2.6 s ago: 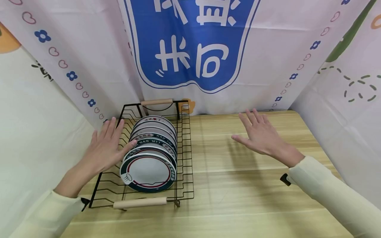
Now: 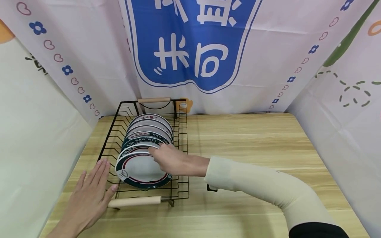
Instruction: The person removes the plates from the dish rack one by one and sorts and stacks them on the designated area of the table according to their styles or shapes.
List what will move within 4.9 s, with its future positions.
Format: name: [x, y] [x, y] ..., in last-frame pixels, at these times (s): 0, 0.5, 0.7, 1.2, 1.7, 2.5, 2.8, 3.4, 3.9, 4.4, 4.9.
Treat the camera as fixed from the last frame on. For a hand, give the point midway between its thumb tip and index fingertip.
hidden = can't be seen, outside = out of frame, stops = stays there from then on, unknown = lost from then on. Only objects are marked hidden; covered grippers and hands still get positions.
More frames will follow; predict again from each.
green-rimmed plate with red ring: [143, 169] [147, 155] [152, 147] [181, 116] [210, 102] [222, 116] [222, 122] [222, 127] [221, 130] stops
right hand: [148, 158] [158, 146] [163, 137] [192, 108] [220, 97] [230, 115] [230, 121] [230, 127] [231, 133] [232, 136] [235, 131]

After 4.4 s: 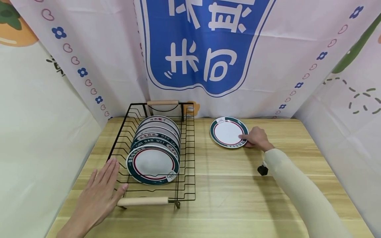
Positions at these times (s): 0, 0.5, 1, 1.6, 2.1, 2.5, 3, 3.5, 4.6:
green-rimmed plate with red ring: [153, 165] [153, 165] [153, 165] [153, 165] [153, 165] [153, 165] [155, 163] [154, 163] [160, 148]
right hand: [239, 139] [242, 134] [221, 128] [184, 131] [159, 149] [154, 157] [154, 156] [155, 153] [163, 143]

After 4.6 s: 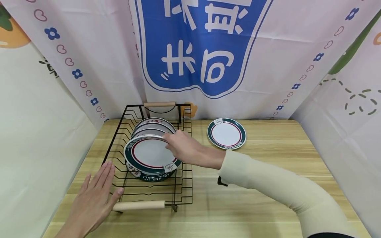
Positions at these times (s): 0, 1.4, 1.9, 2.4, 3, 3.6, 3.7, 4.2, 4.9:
green-rimmed plate with red ring: [153, 154] [224, 106] [235, 117] [237, 127] [236, 132] [231, 134] [230, 134] [226, 134] [225, 136]
right hand: [160, 146] [233, 105] [243, 118] [244, 127] [244, 135] [239, 139] [238, 139] [235, 140] [229, 128]

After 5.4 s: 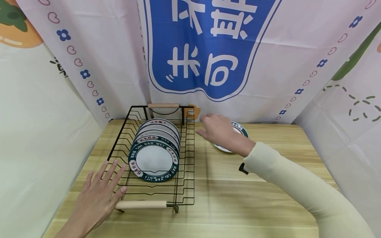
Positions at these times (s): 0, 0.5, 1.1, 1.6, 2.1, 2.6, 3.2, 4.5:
plate with lettered green rim: [154, 161] [154, 161] [154, 161] [153, 161] [152, 159] [153, 144] [185, 123] [280, 117]
right hand: [194, 128] [160, 141] [153, 149] [152, 146] [152, 147] [157, 132] [192, 114] [290, 113]

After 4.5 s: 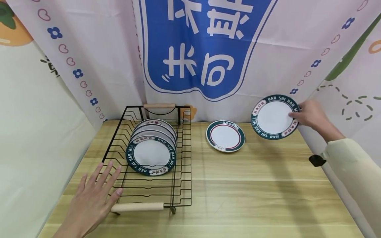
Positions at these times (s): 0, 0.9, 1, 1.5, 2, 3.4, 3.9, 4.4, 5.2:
plate with lettered green rim: [276, 117] [276, 138] [275, 139] [272, 139] [269, 142] stops
right hand: [285, 113] [284, 141] [282, 142] [280, 145] [278, 150] [223, 126] [173, 130] [152, 141] [149, 141]

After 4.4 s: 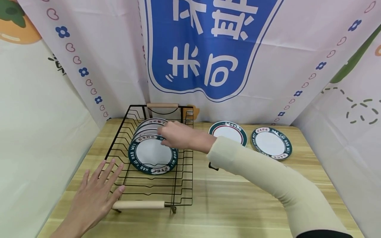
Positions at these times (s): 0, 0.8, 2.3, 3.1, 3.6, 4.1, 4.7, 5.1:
plate with lettered green rim: [153, 154] [153, 154] [167, 125] [233, 104] [274, 113] [289, 127] [289, 141] [283, 144]
right hand: [154, 140] [152, 140] [175, 117] [242, 100] [283, 109] [300, 128] [299, 144] [293, 150]

